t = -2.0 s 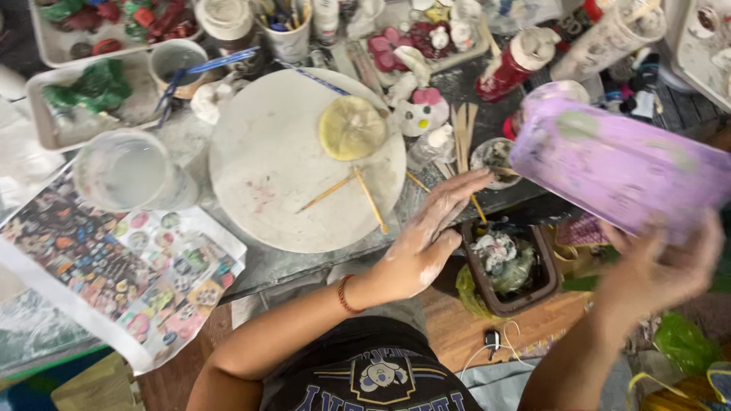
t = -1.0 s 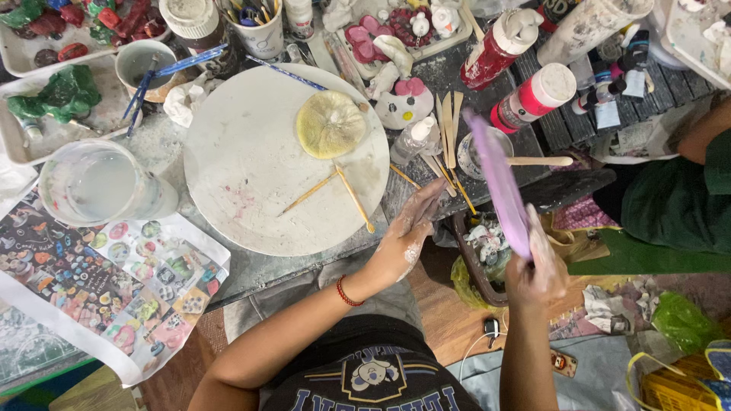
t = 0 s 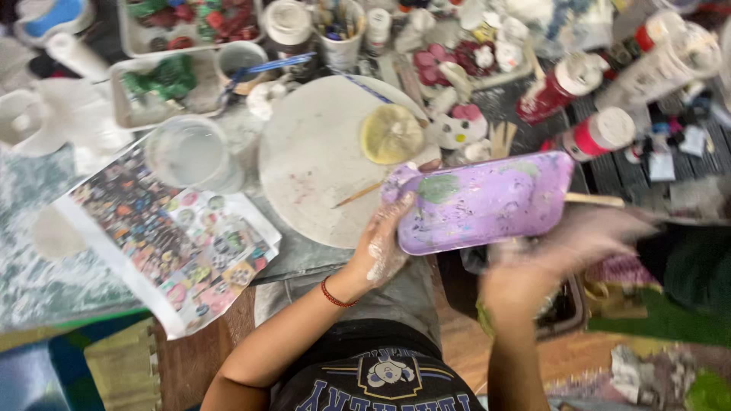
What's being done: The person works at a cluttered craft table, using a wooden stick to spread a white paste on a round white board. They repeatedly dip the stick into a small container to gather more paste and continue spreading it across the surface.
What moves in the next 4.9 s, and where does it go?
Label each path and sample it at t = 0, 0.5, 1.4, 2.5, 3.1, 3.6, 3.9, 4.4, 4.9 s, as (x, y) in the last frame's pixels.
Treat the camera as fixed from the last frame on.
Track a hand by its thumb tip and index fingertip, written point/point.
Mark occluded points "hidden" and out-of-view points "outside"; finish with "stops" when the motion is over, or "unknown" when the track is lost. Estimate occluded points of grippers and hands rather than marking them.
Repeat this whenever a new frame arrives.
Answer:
purple plastic tray: (482, 203) (398, 238) (325, 259) (360, 225) (293, 260) (275, 238) (286, 233) (324, 276) (233, 289)
round white turntable board: (348, 160) (348, 160) (348, 160) (348, 160) (348, 160) (350, 164) (345, 165) (348, 165) (340, 177)
left hand: (410, 201)/(428, 171) (304, 224)/(348, 199) (242, 267)/(277, 241) (287, 306)/(293, 274) (247, 318)/(259, 276) (239, 295)/(248, 261) (253, 295)/(253, 259) (277, 284)/(278, 283) (186, 304)/(184, 302)
right hand: (469, 234)/(534, 199) (508, 241)/(570, 211) (429, 243)/(422, 224) (396, 251)/(416, 203) (358, 277)/(356, 255) (410, 242)/(414, 228) (403, 208)/(419, 211) (397, 212)/(410, 193) (376, 179)/(386, 155)

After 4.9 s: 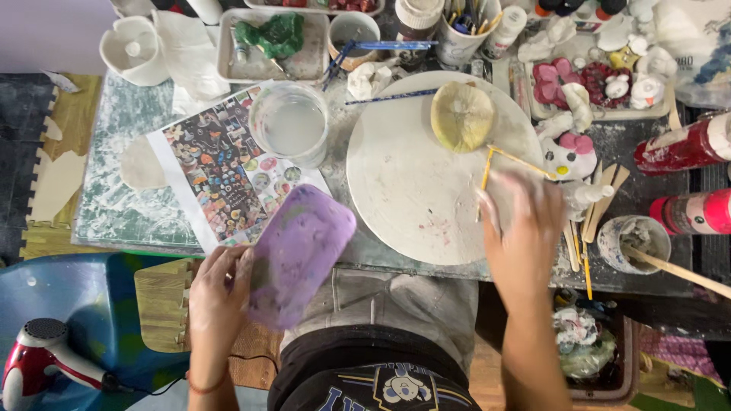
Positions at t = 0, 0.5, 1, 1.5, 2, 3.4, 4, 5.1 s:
purple plastic tray: (297, 256) (289, 232) (295, 242) stops
round yellow sponge: (461, 115) (462, 111) (433, 110) (367, 31) (289, 72) (328, 53) stops
blue speckled paintbrush: (394, 97) (394, 97) (394, 97) (394, 97) (394, 97) (383, 30) (321, 152) (321, 152)
pair of thin yellow paintbrushes: (500, 168) (500, 168) (500, 168) (500, 168) (500, 168) (500, 168) (489, 164) (504, 193)
left hand: (250, 255)/(248, 251) (316, 251)/(295, 220) (350, 250)/(341, 214) (276, 228)/(241, 183) (267, 212)/(212, 165) (382, 255)/(387, 228) (404, 258)/(417, 236) (413, 260)/(418, 229)
right hand: (479, 195)/(500, 173) (478, 125)/(485, 108) (461, 109)/(461, 89) (362, 19)/outside (282, 53)/(270, 13) (362, 72)/(371, 52) (488, 165)/(509, 122) (519, 195)/(513, 167)

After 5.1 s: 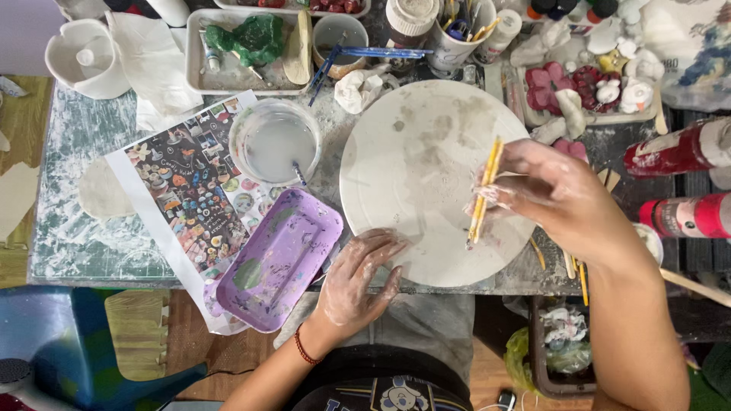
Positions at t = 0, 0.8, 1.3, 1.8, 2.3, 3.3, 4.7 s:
pair of thin yellow paintbrushes: (484, 192) (531, 250) stops
left hand: (396, 271)/(399, 241) (443, 308)/(447, 288) (456, 304)/(467, 291) (471, 313)/(483, 296) (475, 313)/(485, 297) (425, 323)/(425, 310) (433, 299)/(444, 286)
right hand: (501, 197)/(493, 168) (562, 257)/(575, 244) (582, 258)/(595, 247) (584, 254)/(590, 245) (579, 238)/(589, 237) (585, 265)/(593, 269) (551, 344)/(535, 281)

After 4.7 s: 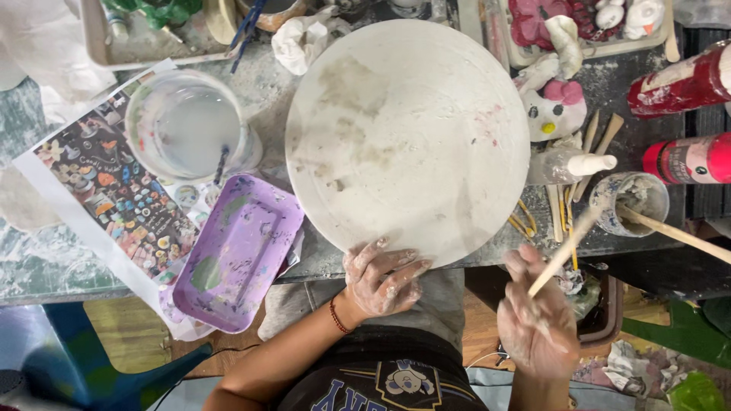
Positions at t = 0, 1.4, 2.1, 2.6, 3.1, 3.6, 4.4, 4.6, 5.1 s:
flat wooden stick: (565, 251) (454, 264) (475, 234) (472, 131) (465, 242) (483, 186) (473, 197) (459, 249) (478, 169)
left hand: (417, 276)/(427, 263) (423, 266)/(420, 268) (418, 263)/(417, 271) (414, 265)/(410, 274) (411, 254)/(412, 269) (410, 254)/(408, 270) (425, 266)/(422, 272) (428, 260)/(426, 268) (423, 260)/(429, 265)
right hand: (540, 323)/(525, 254) (474, 287)/(474, 270) (499, 263)/(487, 230) (494, 157)/(488, 133) (496, 265)/(475, 241) (514, 217)/(505, 189) (499, 220)/(487, 193) (478, 261)/(466, 236) (508, 195)/(500, 168)

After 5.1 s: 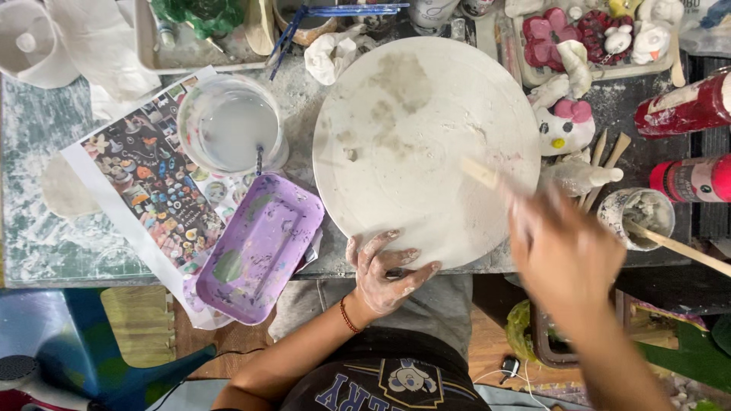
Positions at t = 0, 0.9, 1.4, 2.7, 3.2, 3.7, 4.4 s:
flat wooden stick: (489, 179) (465, 237) (487, 205) (496, 153) (473, 243) (484, 229) (490, 195)
left hand: (432, 266)/(438, 270) (427, 265)/(434, 269) (428, 267)/(427, 274) (417, 261)/(419, 268) (432, 264)/(435, 265) (429, 256)/(437, 252) (427, 256)/(435, 259)
right hand: (516, 206)/(509, 179) (483, 252)/(476, 230) (515, 244)/(507, 208) (526, 174)/(512, 157) (494, 260)/(482, 242) (516, 264)/(502, 237) (522, 218)/(504, 192)

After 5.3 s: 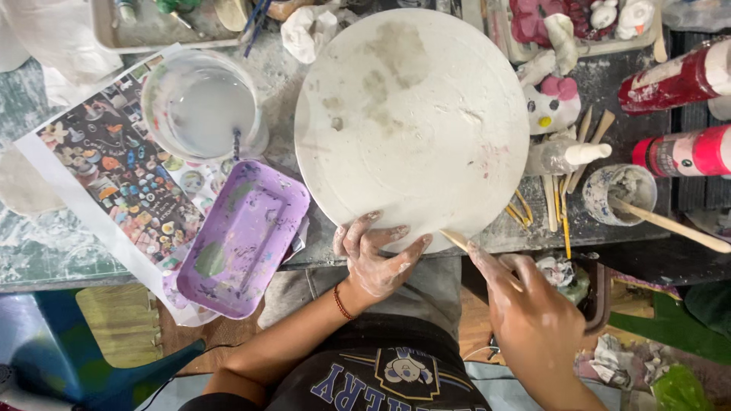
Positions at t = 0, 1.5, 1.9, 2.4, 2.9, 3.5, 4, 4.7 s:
flat wooden stick: (468, 247) (480, 238) (495, 154) (466, 255) (480, 229) (502, 190) (495, 184) (501, 182)
left hand: (423, 238)/(428, 244) (412, 234)/(418, 243) (415, 239)/(421, 244) (419, 240)/(420, 244) (417, 237)/(420, 244) (401, 239)/(417, 234) (416, 252)/(418, 230) (415, 253)/(421, 229)
right hand: (495, 273)/(477, 243) (508, 264)/(489, 236) (518, 165)/(505, 144) (490, 286)/(474, 254) (501, 256)/(489, 228) (524, 214)/(510, 185) (518, 210)/(505, 184) (524, 214)/(514, 184)

